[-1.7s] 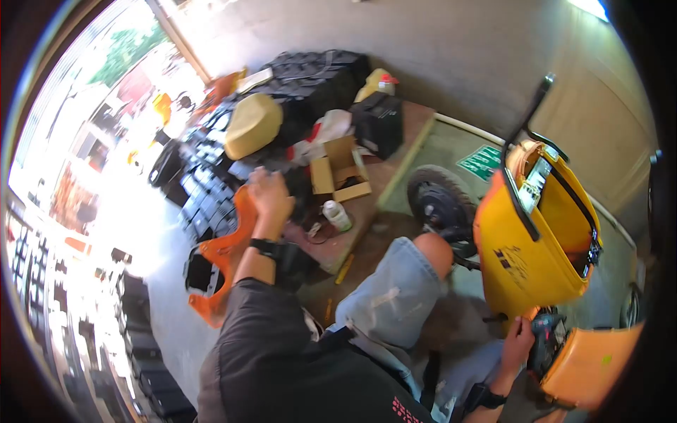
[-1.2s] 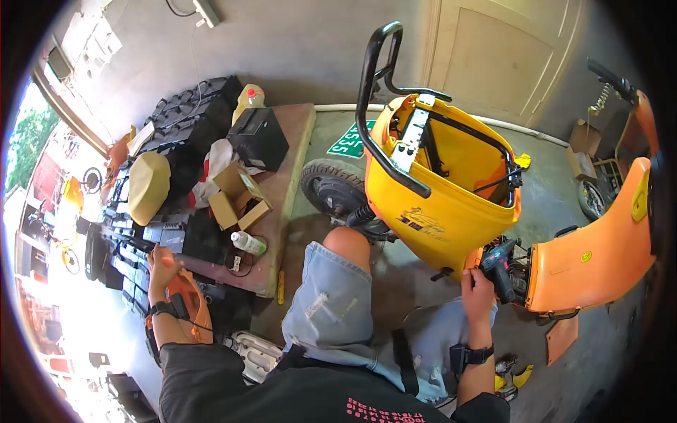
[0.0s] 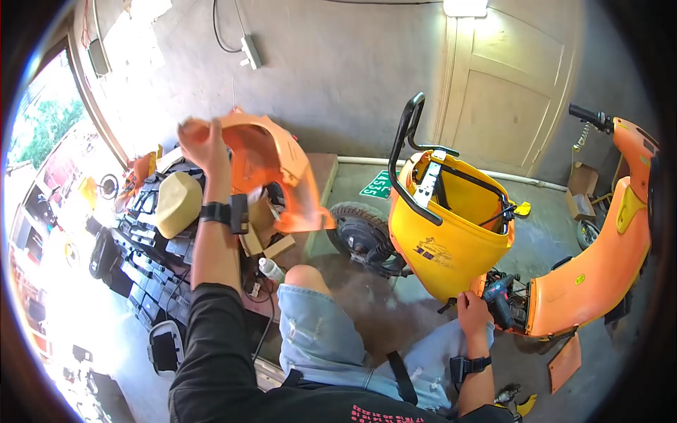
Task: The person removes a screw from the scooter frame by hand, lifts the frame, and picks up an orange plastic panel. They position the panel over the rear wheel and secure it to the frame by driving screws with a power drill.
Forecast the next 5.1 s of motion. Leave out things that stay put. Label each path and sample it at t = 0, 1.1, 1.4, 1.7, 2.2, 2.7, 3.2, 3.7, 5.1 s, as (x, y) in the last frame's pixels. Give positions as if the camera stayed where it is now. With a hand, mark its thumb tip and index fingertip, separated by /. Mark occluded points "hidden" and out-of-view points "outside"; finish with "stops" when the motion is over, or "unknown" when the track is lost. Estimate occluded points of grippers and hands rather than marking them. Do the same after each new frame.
orange plastic rear fender panel: (273, 157) (307, 189) (305, 183) (282, 171) (299, 187) (308, 187) (333, 186) (342, 192) (344, 185)
left hand: (217, 123)/(179, 125) (238, 178)/(222, 181) (229, 174)/(216, 175) (227, 198)/(246, 193) (259, 198)/(273, 198) (274, 206)/(287, 209) (302, 201)/(313, 205) (312, 201)/(319, 210) (331, 192)/(334, 195)
right hand: (463, 294)/(464, 298) (374, 247)/(360, 257) (357, 251)/(355, 254) (330, 224)/(334, 221) (332, 235)/(341, 231) (339, 235)/(348, 231) (365, 240)/(378, 233) (362, 261)/(368, 243) (365, 237)/(387, 220)

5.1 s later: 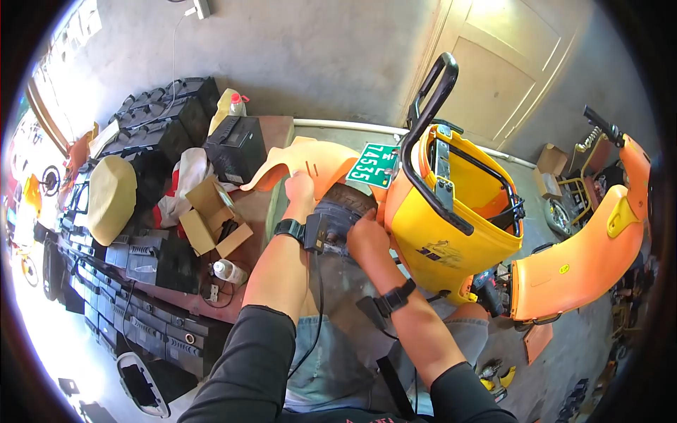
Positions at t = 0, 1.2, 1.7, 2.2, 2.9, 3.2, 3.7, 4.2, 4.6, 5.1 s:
orange plastic rear fender panel: (317, 162) (326, 173) (336, 196) (334, 196) (332, 199) (329, 199) (330, 200) (328, 204) stops
left hand: (298, 170)/(302, 173) (305, 190)/(315, 203) (311, 209)/(325, 211) (310, 213)/(319, 214) (311, 214)/(318, 215) (309, 218)/(317, 222) (306, 209)/(318, 213) (302, 216)/(314, 216) (305, 216)/(315, 219) (305, 214)/(309, 224)
right hand: (352, 233)/(378, 209) (352, 301)/(351, 292) (392, 279)/(394, 273) (394, 270)/(392, 269) (394, 268)/(391, 271) stops

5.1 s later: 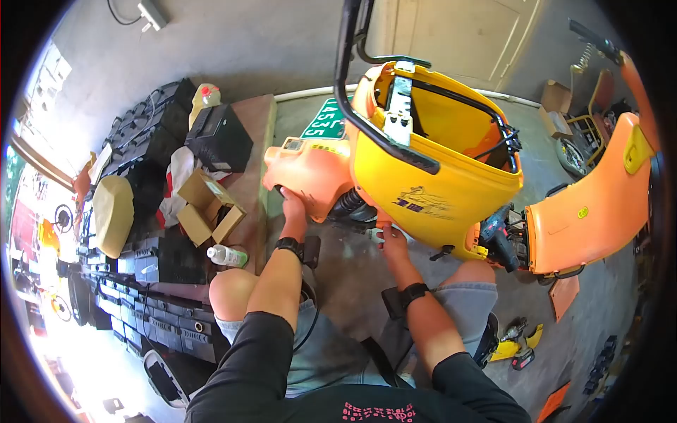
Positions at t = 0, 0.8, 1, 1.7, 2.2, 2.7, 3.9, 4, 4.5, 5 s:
orange plastic rear fender panel: (312, 172) (314, 201) stops
left hand: (283, 185)/(293, 194) (359, 148)/(343, 126) (340, 180)/(333, 162) (351, 195)/(347, 182) (354, 189)/(351, 180) (344, 186)/(340, 177) (367, 178)/(352, 165) (369, 179)/(353, 165) (366, 177)/(348, 164) (364, 177)/(347, 164)
right hand: (387, 222)/(383, 228) (431, 233)/(432, 236) (522, 252)/(512, 249) (472, 355)/(470, 356) (449, 300)/(448, 296) (454, 300)/(455, 299) (469, 353)/(468, 353) (469, 352)/(468, 354) (465, 351)/(465, 348) (470, 349)/(471, 346)

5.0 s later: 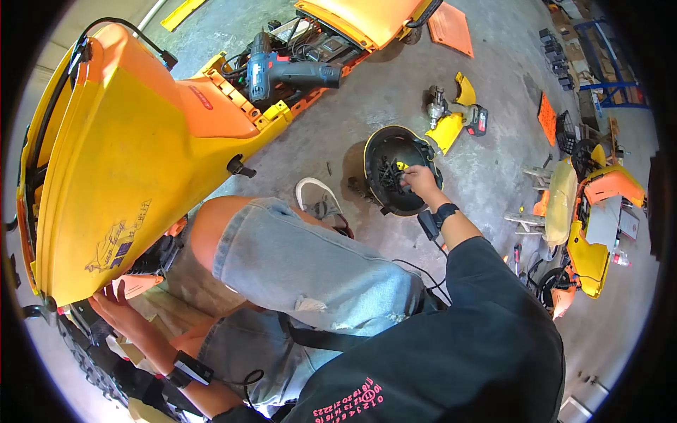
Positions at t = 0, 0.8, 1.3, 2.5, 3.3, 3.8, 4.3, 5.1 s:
handful of small black screws: hidden hidden hidden hidden (390, 175) (405, 161) (194, 340) (209, 335)
left hand: (92, 293)/(89, 283) (95, 292)/(90, 284) (97, 291)/(91, 283) (95, 291)/(91, 283) (96, 292)/(91, 282) (94, 286)/(91, 275) (170, 320)/(191, 300) (188, 316)/(198, 330)
right hand: (407, 177)/(405, 172) (391, 185)/(394, 184) (385, 188)/(386, 185) (389, 177)/(388, 174) (389, 173)/(389, 175) (409, 151)/(407, 159) (199, 363)/(196, 349) (408, 160)/(405, 157)

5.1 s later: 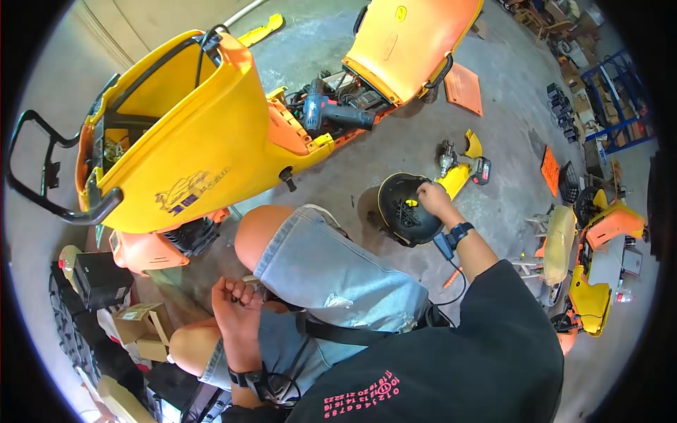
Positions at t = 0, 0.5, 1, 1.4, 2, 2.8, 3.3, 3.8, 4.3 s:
handful of small black screws: (238, 298) (250, 280) (245, 278) (247, 276) (246, 279) (244, 282) (237, 298) (235, 282) hidden
small dark screw: hidden hidden hidden hidden hidden (394, 186) (375, 235) (228, 274) (226, 247)
left hand: (223, 277)/(229, 290) (235, 267)/(241, 270) (238, 267)/(242, 268) (239, 265)/(245, 269) (240, 264)/(245, 269) (236, 272)/(237, 265) (229, 288)/(230, 280) (226, 273)/(228, 265) (214, 224)/(214, 224)
right hand: (420, 193)/(418, 192) (400, 214)/(397, 208) (416, 207)/(416, 206) (417, 226)/(413, 224) (409, 230)/(412, 228) (396, 195)/(397, 183) (389, 246)/(375, 223) (236, 273)/(230, 266) (235, 224)/(235, 224)

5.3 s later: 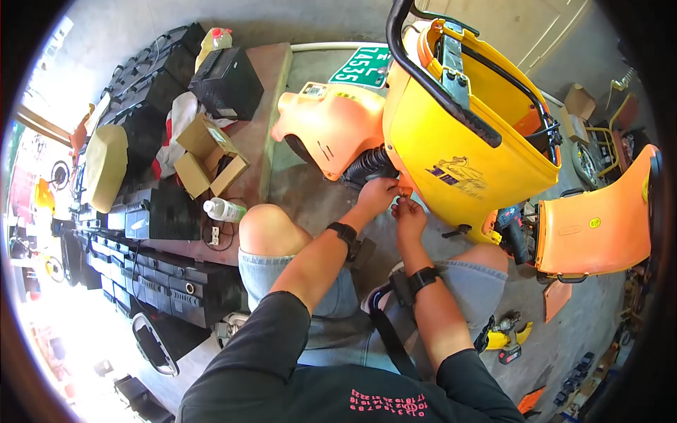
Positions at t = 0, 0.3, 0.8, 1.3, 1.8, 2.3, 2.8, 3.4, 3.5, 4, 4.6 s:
left hand: (400, 191)/(395, 188) (397, 189)/(395, 183) (395, 188)/(391, 182) (395, 189)/(391, 183) (396, 187)/(391, 181) (379, 186)/(378, 183) (207, 182)/(222, 190) (294, 184)/(289, 178) (294, 173)/(287, 168) (290, 161)/(284, 161) (221, 148)/(229, 161)
right hand: (402, 199)/(402, 200) (402, 201)/(401, 201) (400, 202)/(400, 202) (399, 201)/(399, 200) (402, 202)/(402, 200) (397, 224)/(396, 224) (362, 233)/(362, 232) (500, 272)/(503, 258) (503, 287)/(509, 276) (513, 294)/(523, 284) (476, 273)/(476, 262)

